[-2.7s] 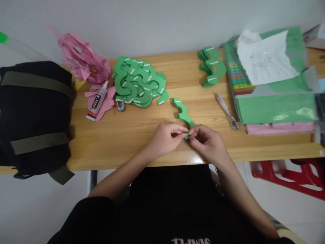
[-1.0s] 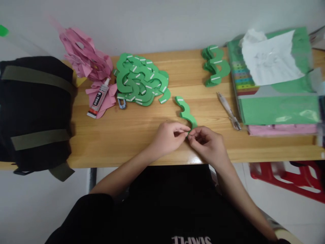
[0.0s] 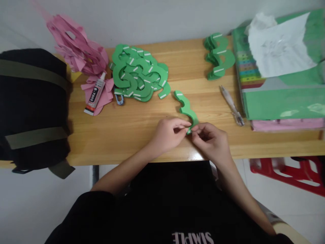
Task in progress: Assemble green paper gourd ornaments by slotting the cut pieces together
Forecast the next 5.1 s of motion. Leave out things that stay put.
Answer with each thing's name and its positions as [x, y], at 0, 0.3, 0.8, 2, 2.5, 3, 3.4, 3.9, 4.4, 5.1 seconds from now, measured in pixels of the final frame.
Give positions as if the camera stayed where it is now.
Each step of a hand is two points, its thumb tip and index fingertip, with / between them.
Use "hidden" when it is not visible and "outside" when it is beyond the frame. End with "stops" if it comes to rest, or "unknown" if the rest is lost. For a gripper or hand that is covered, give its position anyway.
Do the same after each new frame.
stack of joined green wavy paper pieces: [187, 110] [188, 109] [189, 110] [193, 113] [193, 112] [192, 116] [192, 120] [197, 122] [197, 123] [202, 126]
left hand: [186, 129]/[192, 126] [185, 129]/[192, 126] [185, 129]/[192, 125] [185, 130]/[192, 126] [185, 133]/[192, 130] [183, 137]/[188, 136] [182, 114]/[181, 110] [181, 102]/[184, 104] [187, 104]/[187, 108] [191, 109]/[192, 109]
right hand: [190, 133]/[191, 132] [189, 134]/[190, 133] [195, 134]/[193, 135] [198, 136]/[199, 137] unknown

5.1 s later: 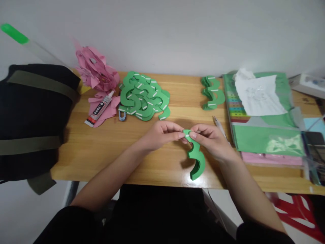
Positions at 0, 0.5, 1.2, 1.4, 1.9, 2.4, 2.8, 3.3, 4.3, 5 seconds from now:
left hand: [187, 136]/[188, 136] [188, 138]/[186, 138] [184, 132]/[185, 137] [182, 133]/[184, 139] [182, 134]/[184, 139] [183, 135]/[184, 141] [183, 135]/[184, 141] [183, 136]/[184, 141] [185, 140]/[186, 146] [186, 141]/[186, 147]
right hand: [188, 134]/[189, 139] [187, 136]/[188, 139] [186, 134]/[188, 138] [183, 135]/[186, 138] [186, 137]/[187, 141] [187, 139]/[187, 144] [185, 140]/[185, 144] [186, 140]/[186, 144] [186, 146]/[187, 150] [190, 146]/[188, 151]

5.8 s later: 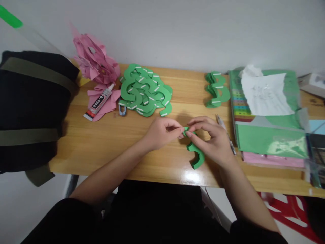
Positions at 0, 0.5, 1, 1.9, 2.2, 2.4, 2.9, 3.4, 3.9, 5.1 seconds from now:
stack of joined green wavy paper pieces: [194, 148] [195, 147] [196, 149] [195, 147] [196, 145] [195, 140] stops
green wavy paper piece: hidden hidden hidden hidden hidden hidden hidden [150, 109] [170, 145] [251, 175]
left hand: [183, 130]/[184, 136] [186, 130]/[184, 134] [183, 136]/[184, 139] [186, 128]/[182, 135] [190, 122]/[185, 129] [181, 112]/[180, 114] [160, 116]/[160, 111] [158, 102]/[157, 104] [154, 161]/[159, 153] [152, 121]/[152, 110]
right hand: [188, 133]/[190, 134] [190, 132]/[193, 135] [188, 134]/[191, 136] [227, 111]/[228, 116] [275, 86]/[274, 87] [275, 80]/[276, 81] [236, 97]/[228, 96] [209, 118]/[205, 117] [193, 150]/[177, 151] [249, 173]/[229, 169]

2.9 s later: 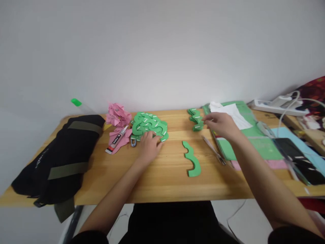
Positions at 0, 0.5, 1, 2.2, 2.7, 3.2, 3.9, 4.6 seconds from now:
green wavy paper piece: hidden [154, 138] [170, 157] [224, 169] [197, 157] [194, 155] stops
left hand: [161, 142]/[161, 139] [159, 133]/[158, 134] [161, 171]/[163, 165] [156, 146]/[155, 139] [183, 147]/[182, 144] [186, 149]/[184, 142] stops
right hand: [207, 122]/[202, 122] [193, 138]/[191, 137] [183, 157]/[176, 164] [218, 166]/[215, 171] [198, 153]/[200, 158] [194, 152]/[195, 159] stops

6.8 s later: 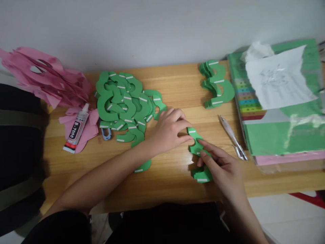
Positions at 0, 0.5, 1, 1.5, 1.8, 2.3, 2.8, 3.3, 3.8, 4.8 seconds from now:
left hand: [192, 136]/[190, 129] [193, 135]/[190, 129] [195, 135]/[191, 135] [179, 151]/[192, 147] [181, 154]/[190, 147] [193, 166]/[190, 147] [197, 172]/[189, 147] [197, 172]/[190, 148] [197, 174]/[190, 148] [198, 173]/[196, 153]
right hand: [201, 151]/[197, 141] [200, 151]/[196, 141] [200, 152]/[196, 141] [199, 153]/[196, 140] [201, 166]/[201, 147] [204, 170]/[207, 154] [203, 170]/[206, 154] [203, 169]/[206, 154] [203, 170]/[206, 154] [196, 182]/[202, 160]

